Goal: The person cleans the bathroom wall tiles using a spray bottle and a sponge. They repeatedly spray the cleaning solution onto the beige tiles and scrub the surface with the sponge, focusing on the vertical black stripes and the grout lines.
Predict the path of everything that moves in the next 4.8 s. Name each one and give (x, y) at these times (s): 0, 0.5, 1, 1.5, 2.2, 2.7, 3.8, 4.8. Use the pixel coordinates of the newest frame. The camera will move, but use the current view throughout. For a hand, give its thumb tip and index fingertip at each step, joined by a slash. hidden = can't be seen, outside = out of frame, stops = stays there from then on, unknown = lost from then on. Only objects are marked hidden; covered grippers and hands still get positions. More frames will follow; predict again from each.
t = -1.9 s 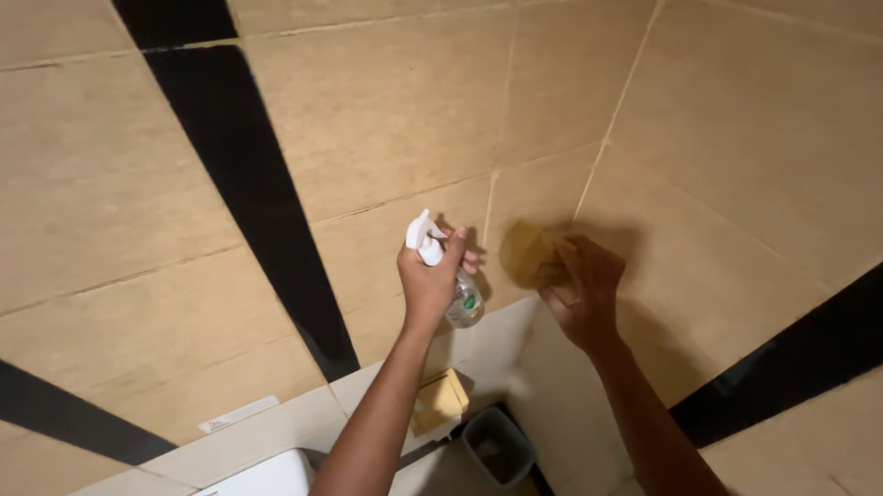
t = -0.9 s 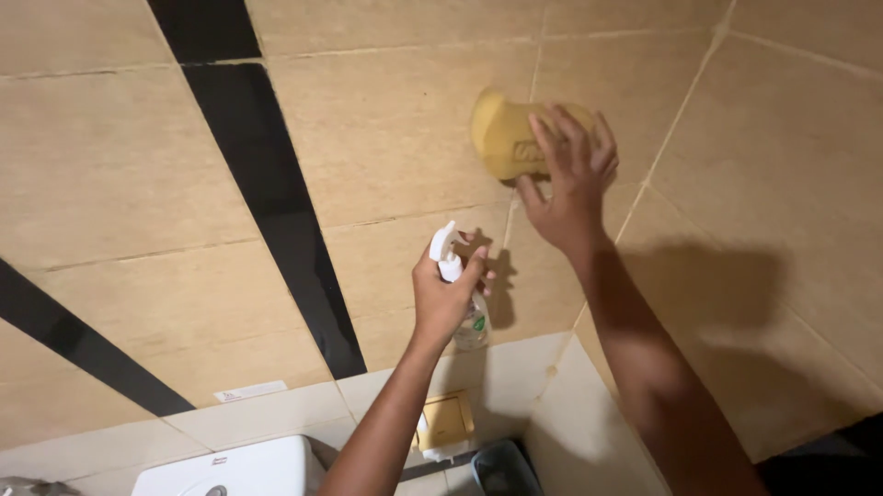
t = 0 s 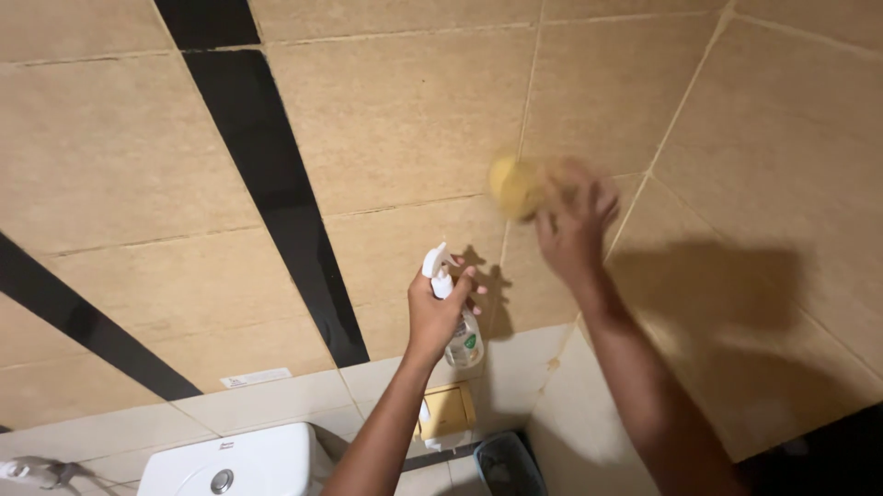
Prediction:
clear spray bottle with white trigger: (461, 328) (462, 344) (457, 374) (455, 394) (446, 403) (432, 407) (377, 408) (344, 407)
yellow sponge: (538, 189) (515, 243) (519, 266) (507, 250) (495, 285) (468, 281) (407, 221) (343, 287)
left hand: (471, 271)/(463, 262) (474, 291)/(469, 294) (468, 323)/(456, 306) (468, 339)/(463, 347) (454, 352)/(452, 348) (436, 356)/(436, 365) (373, 356)/(374, 364) (333, 353)/(331, 355)
right hand: (541, 213)/(541, 174) (518, 265)/(517, 231) (523, 287)/(520, 258) (514, 268)/(509, 242) (505, 299)/(495, 281) (480, 296)/(466, 279) (422, 246)/(406, 216) (367, 293)/(338, 279)

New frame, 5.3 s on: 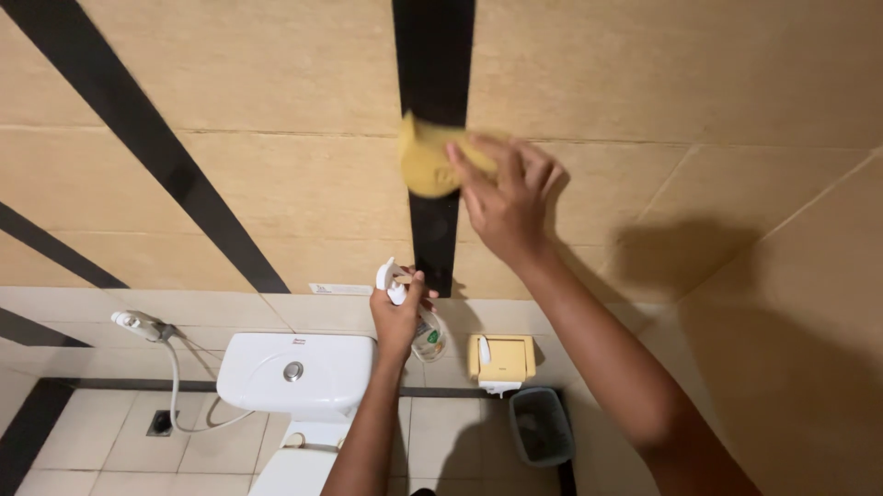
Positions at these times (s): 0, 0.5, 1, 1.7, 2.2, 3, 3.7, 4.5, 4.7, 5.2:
clear spray bottle with white trigger: (422, 325) (387, 325) (367, 333) (339, 271) (345, 251) (369, 257) (360, 294) (328, 295) (357, 293) (416, 309)
yellow sponge: (447, 160) (442, 286) (414, 152) (405, 160) (418, 186) (424, 178) (449, 141) (418, 84) (418, 92) (464, 146)
left hand: (421, 273)/(418, 274) (390, 272)/(390, 286) (375, 279)/(372, 274) (343, 210)/(337, 200) (352, 182)/(345, 181) (381, 196)/(374, 184) (374, 235)/(368, 225) (330, 234)/(321, 224) (357, 230)/(348, 220) (417, 249)/(404, 236)
right hand: (470, 179)/(450, 147) (445, 303)/(432, 295) (443, 176)/(412, 140) (429, 185)/(399, 143) (444, 198)/(418, 174) (448, 203)/(422, 164) (469, 169)/(449, 123) (443, 123)/(418, 65) (445, 127)/(418, 68) (492, 169)/(468, 128)

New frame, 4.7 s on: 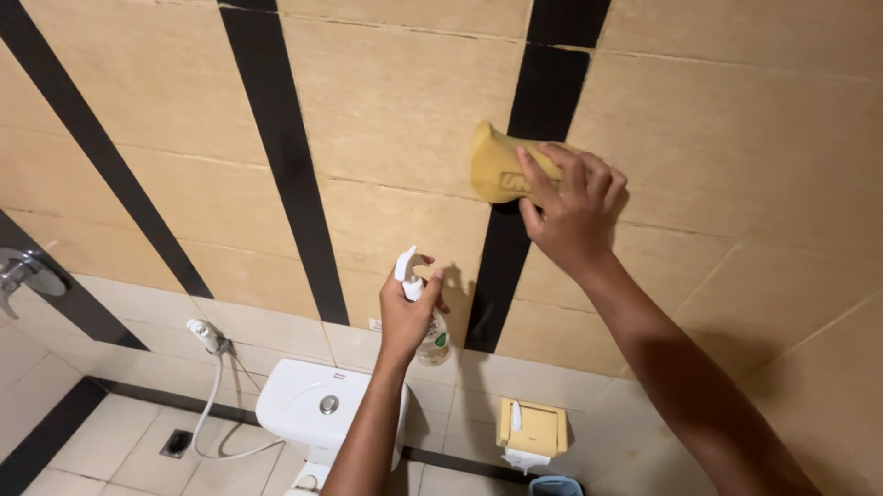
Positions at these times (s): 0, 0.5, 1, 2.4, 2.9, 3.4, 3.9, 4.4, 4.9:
clear spray bottle with white trigger: (430, 325) (481, 347) (510, 357) (529, 334) (533, 341) (560, 342) (596, 338) (616, 347) (632, 356)
yellow sponge: (516, 168) (545, 214) (574, 252) (564, 275) (592, 169) (560, 285) (656, 218) (624, 264) (669, 259)
left hand: (441, 271)/(433, 261) (491, 294)/(480, 281) (523, 303)/(511, 290) (542, 275)/(530, 286) (547, 285)/(531, 272) (568, 287)/(556, 274) (612, 283)/(600, 270) (638, 294)/(624, 282) (656, 303)/(642, 286)
right hand: (531, 198)/(522, 151) (564, 236)/(551, 200) (587, 270)/(579, 243) (581, 296)/(568, 269) (604, 197)/(609, 152) (578, 306)/(572, 291) (672, 242)/(666, 206) (638, 291)/(629, 262) (689, 286)/(676, 252)

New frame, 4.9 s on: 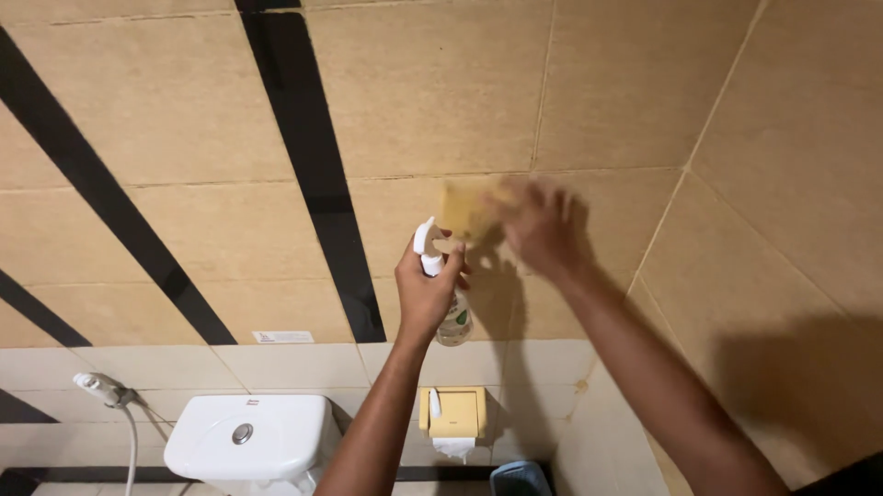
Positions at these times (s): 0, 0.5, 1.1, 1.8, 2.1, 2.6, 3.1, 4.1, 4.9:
clear spray bottle with white trigger: (451, 304) (472, 302) (513, 290) (507, 302) (526, 302) (545, 304) (535, 300) (523, 312) (524, 332)
yellow sponge: (484, 207) (514, 208) (549, 271) (552, 188) (561, 284) (574, 281) (588, 115) (534, 142) (549, 302)
left hand: (461, 247)/(450, 235) (485, 247)/(474, 233) (530, 230)/(516, 230) (523, 248)/(512, 235) (548, 248)/(542, 235) (569, 248)/(558, 239) (554, 246)/(542, 233) (542, 256)/(528, 241) (537, 273)/(525, 279)
right hand: (513, 230)/(485, 197) (532, 229)/(515, 196) (534, 287)/(528, 263) (565, 216)/(559, 177) (552, 301)/(550, 277) (562, 289)/(563, 269) (602, 145)/(593, 96) (553, 164)/(535, 125) (535, 314)/(535, 293)

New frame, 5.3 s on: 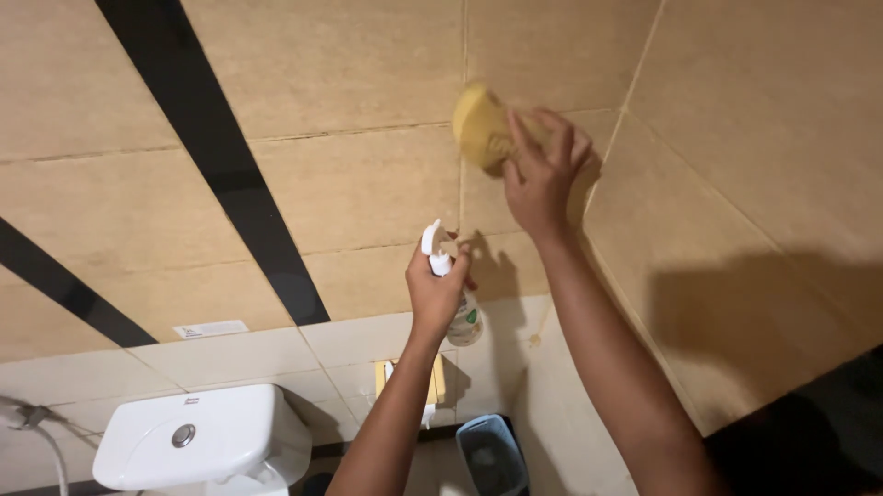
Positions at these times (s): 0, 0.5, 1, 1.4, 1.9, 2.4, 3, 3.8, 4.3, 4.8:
clear spray bottle with white trigger: (461, 303) (449, 324) (450, 329) (442, 328) (451, 332) (469, 337) (468, 331) (489, 340) (479, 336) (486, 336)
yellow sponge: (499, 132) (468, 271) (469, 282) (465, 186) (467, 270) (488, 294) (496, 193) (507, 302) (502, 237) (512, 228)
left hand: (467, 247)/(456, 235) (455, 272)/(443, 260) (458, 275)/(448, 282) (448, 275)/(435, 267) (458, 282)/(446, 271) (483, 286)/(471, 287) (482, 284)/(472, 274) (507, 292)/(498, 288) (491, 286)/(482, 281) (498, 289)/(490, 281)
right hand: (505, 166)/(503, 117) (471, 282)/(466, 265) (470, 299)/(464, 278) (485, 204)/(467, 174) (474, 282)/(466, 268) (475, 313)/(472, 288) (512, 215)/(504, 186) (492, 321)/(493, 294) (521, 244)/(510, 222) (526, 235)/(517, 214)

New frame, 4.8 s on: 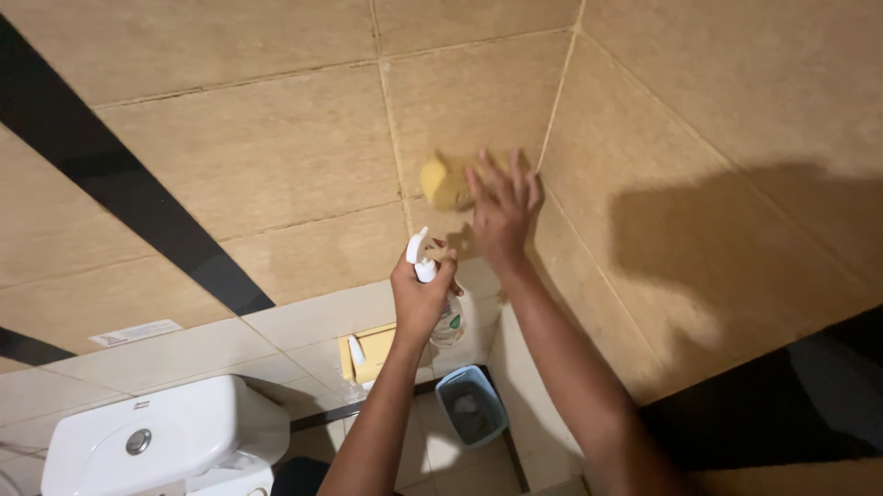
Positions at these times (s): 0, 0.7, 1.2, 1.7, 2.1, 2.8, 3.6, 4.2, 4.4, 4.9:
clear spray bottle with white trigger: (446, 306) (480, 278) (486, 278) (463, 274) (451, 282) (447, 280) (415, 234) (419, 235) (427, 239) (438, 224)
yellow sponge: (464, 182) (477, 209) (479, 207) (474, 54) (476, 109) (470, 174) (464, 151) outside (478, 81) (472, 132)
left hand: (454, 253)/(445, 246) (494, 215)/(487, 212) (505, 210)/(494, 198) (479, 204)/(462, 192) (463, 216)/(448, 201) (457, 215)/(446, 206) (423, 154)/(407, 143) (430, 160)/(413, 146) (439, 162)/(423, 150) (446, 149)/(426, 153)
right hand: (480, 188)/(468, 166) (466, 227)/(467, 210) (475, 229)/(480, 201) (489, 81)/(484, 24) (477, 143)/(487, 88) (461, 198)/(470, 161) (479, 168)/(467, 133) (494, 29)/outside (482, 115)/(488, 61) (448, 171)/(483, 119)

